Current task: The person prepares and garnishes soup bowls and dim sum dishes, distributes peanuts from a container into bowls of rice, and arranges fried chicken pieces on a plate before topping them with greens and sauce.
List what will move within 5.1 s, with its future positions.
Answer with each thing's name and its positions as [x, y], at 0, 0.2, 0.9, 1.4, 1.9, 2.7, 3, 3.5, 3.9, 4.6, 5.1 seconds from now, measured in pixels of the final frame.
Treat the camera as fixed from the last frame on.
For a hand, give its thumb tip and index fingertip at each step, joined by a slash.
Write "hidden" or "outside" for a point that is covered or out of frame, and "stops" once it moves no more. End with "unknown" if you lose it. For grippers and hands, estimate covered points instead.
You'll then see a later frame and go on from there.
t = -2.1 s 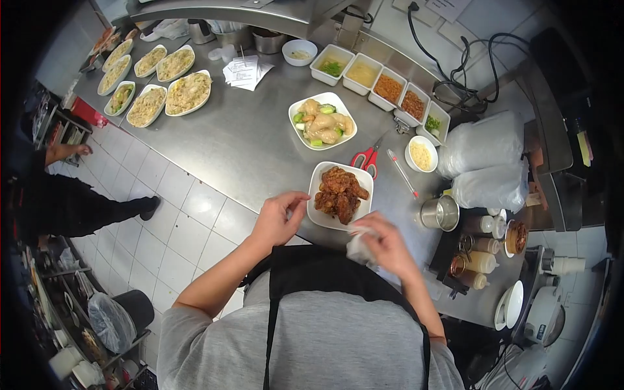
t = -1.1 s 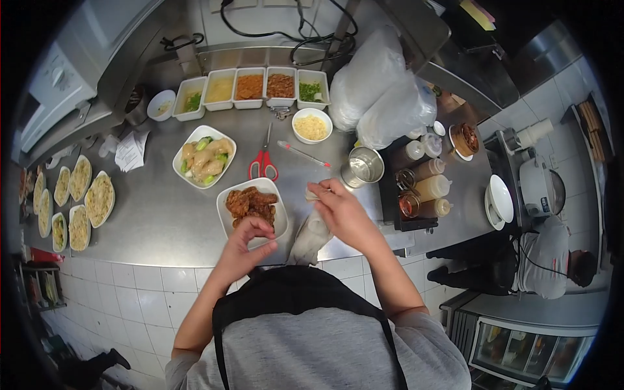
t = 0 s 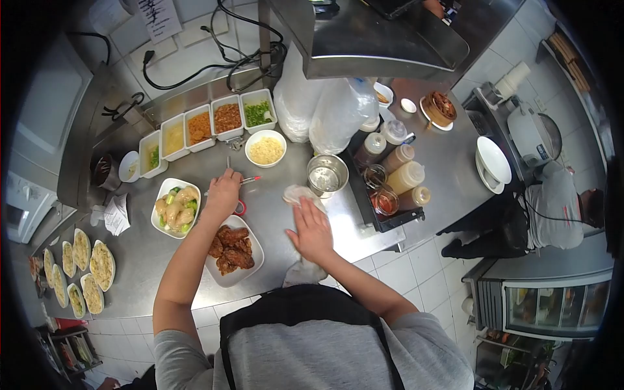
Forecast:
white wiping cloth: [305, 239] [337, 239] [311, 224] stops
tall clear tub of leafy greens: hidden hidden hidden hidden hidden hidden hidden hidden hidden [112, 301] [120, 262]
round blue lid: hidden hidden hidden hidden hidden hidden hidden hidden hidden [90, 307] [93, 266]
left hand: [236, 187]/[239, 183] [247, 187]/[248, 182] [191, 279]/[183, 268] [180, 356]/[174, 337] [125, 375]/[130, 370] unknown
right hand: [289, 230]/[299, 204] [324, 225]/[339, 204] [323, 207]/[322, 198] [178, 343]/[162, 339] [120, 376]/[107, 373] unknown

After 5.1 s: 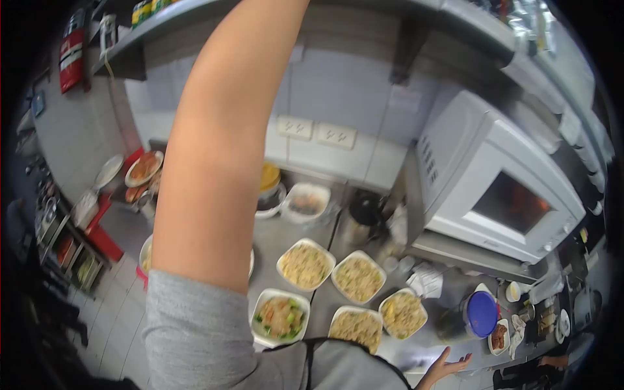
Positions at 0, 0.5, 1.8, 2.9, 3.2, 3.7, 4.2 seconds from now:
round clear plastic lid: hidden hidden [351, 336] [272, 348] [269, 351] stops

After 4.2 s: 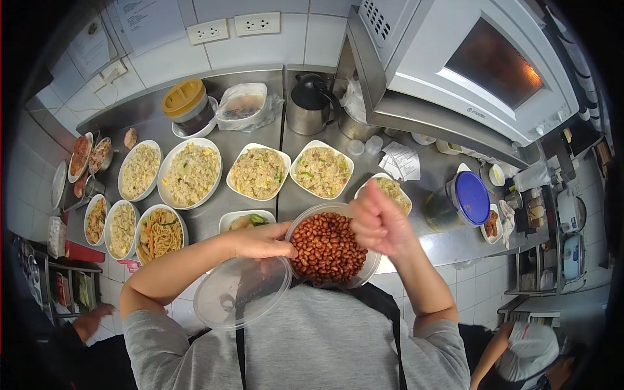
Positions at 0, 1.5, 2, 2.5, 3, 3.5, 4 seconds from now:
round clear container of peanuts: [331, 246] [318, 249] [313, 251] [301, 249] outside hidden hidden
round clear plastic lid: [243, 290] [317, 244] [312, 246] [301, 246] outside hidden hidden
left hand: [300, 255]/[307, 232] [340, 283]/[356, 237] [345, 276]/[360, 238] [269, 231]/[268, 211] unknown
right hand: [373, 180]/[379, 212] [317, 194]/[297, 181] [336, 250]/[339, 220] [286, 227]/[278, 229] [368, 163]/[375, 187] [440, 241]/[435, 261] [516, 240]/[512, 252]

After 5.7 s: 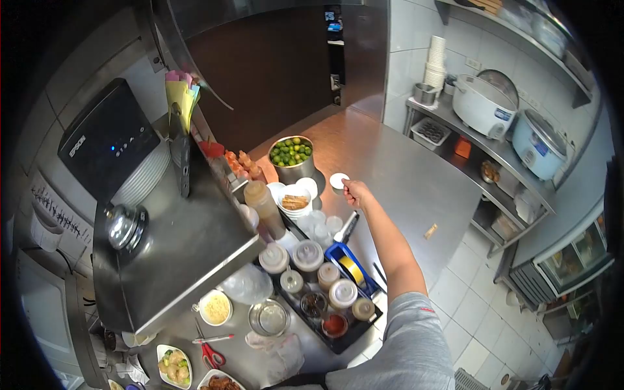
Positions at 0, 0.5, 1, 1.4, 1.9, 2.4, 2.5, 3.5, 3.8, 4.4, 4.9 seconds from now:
small white sauce dish: [339, 181] [339, 181] [343, 189] [348, 197] [216, 366] [194, 327] [197, 324] stops
handful of peanuts: hidden hidden hidden [350, 195] [257, 276] [195, 328] [198, 324] stops

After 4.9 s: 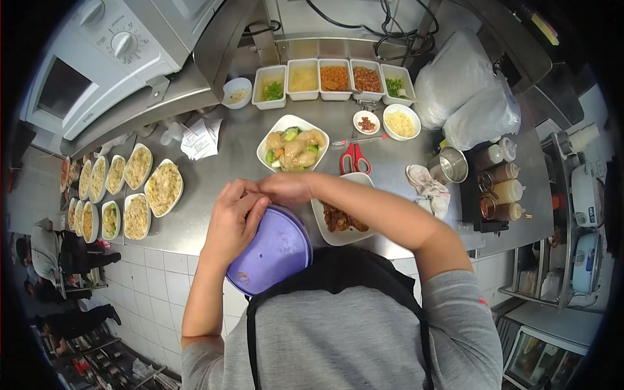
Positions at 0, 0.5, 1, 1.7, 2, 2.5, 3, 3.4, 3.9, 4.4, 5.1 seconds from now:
square white bowl of fried chicken: [344, 212] [344, 212] [344, 212] [346, 207] [352, 208] [383, 180] [398, 203] [390, 212] [376, 209] [374, 203] [372, 204]
tall clear tub of leafy greens: [273, 252] [279, 248] [271, 245] [269, 223] stops
round blue lid: [268, 250] [273, 253] [259, 260] [204, 213] [219, 201] stops
left hand: [265, 201]/[261, 199] [277, 199]/[270, 202] [244, 211]/[239, 225] [182, 229]/[190, 236] [206, 224]/[209, 226] [300, 272]/[302, 281] [380, 241]/[372, 209] [365, 243]/[366, 218] [352, 232]/[357, 223] [355, 235]/[352, 221] [297, 318]/[296, 311]
right hand: [249, 184]/[242, 198] [252, 193]/[243, 203] [248, 199]/[238, 202] [378, 209]/[379, 205] [380, 223]/[374, 207] [415, 191]/[407, 175] [430, 195]/[416, 182] [420, 199]/[407, 189] [405, 194]/[395, 184] [393, 139]/[386, 136] [366, 124]/[365, 125]

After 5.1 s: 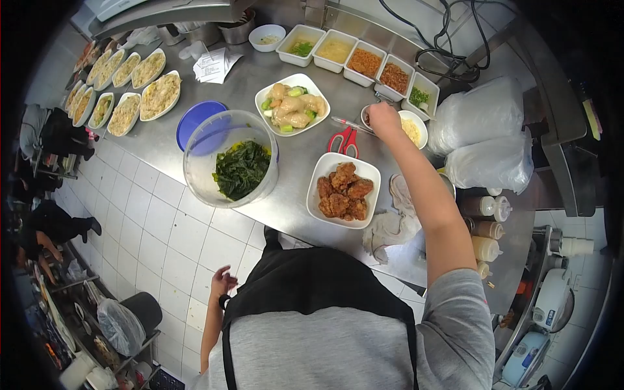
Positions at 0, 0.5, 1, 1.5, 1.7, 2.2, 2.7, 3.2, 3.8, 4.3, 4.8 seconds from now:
left hand: [227, 274]/[229, 267] [256, 332]/[254, 328] [241, 333]/[239, 329] [215, 329]/[216, 323] [231, 327]/[231, 321] [239, 328]/[238, 325] [250, 321]/[250, 317] [257, 315]/[257, 311] [305, 237]/[310, 229] [239, 235]/[242, 224] [229, 223]/[233, 211]
right hand: [374, 116]/[373, 117] [376, 142]/[370, 135] outside [349, 240]/[349, 230] [344, 231]/[345, 221] [345, 231]/[347, 221] [347, 231]/[346, 221] [356, 238]/[354, 232] outside [235, 187]/[224, 167] [239, 166]/[242, 165]

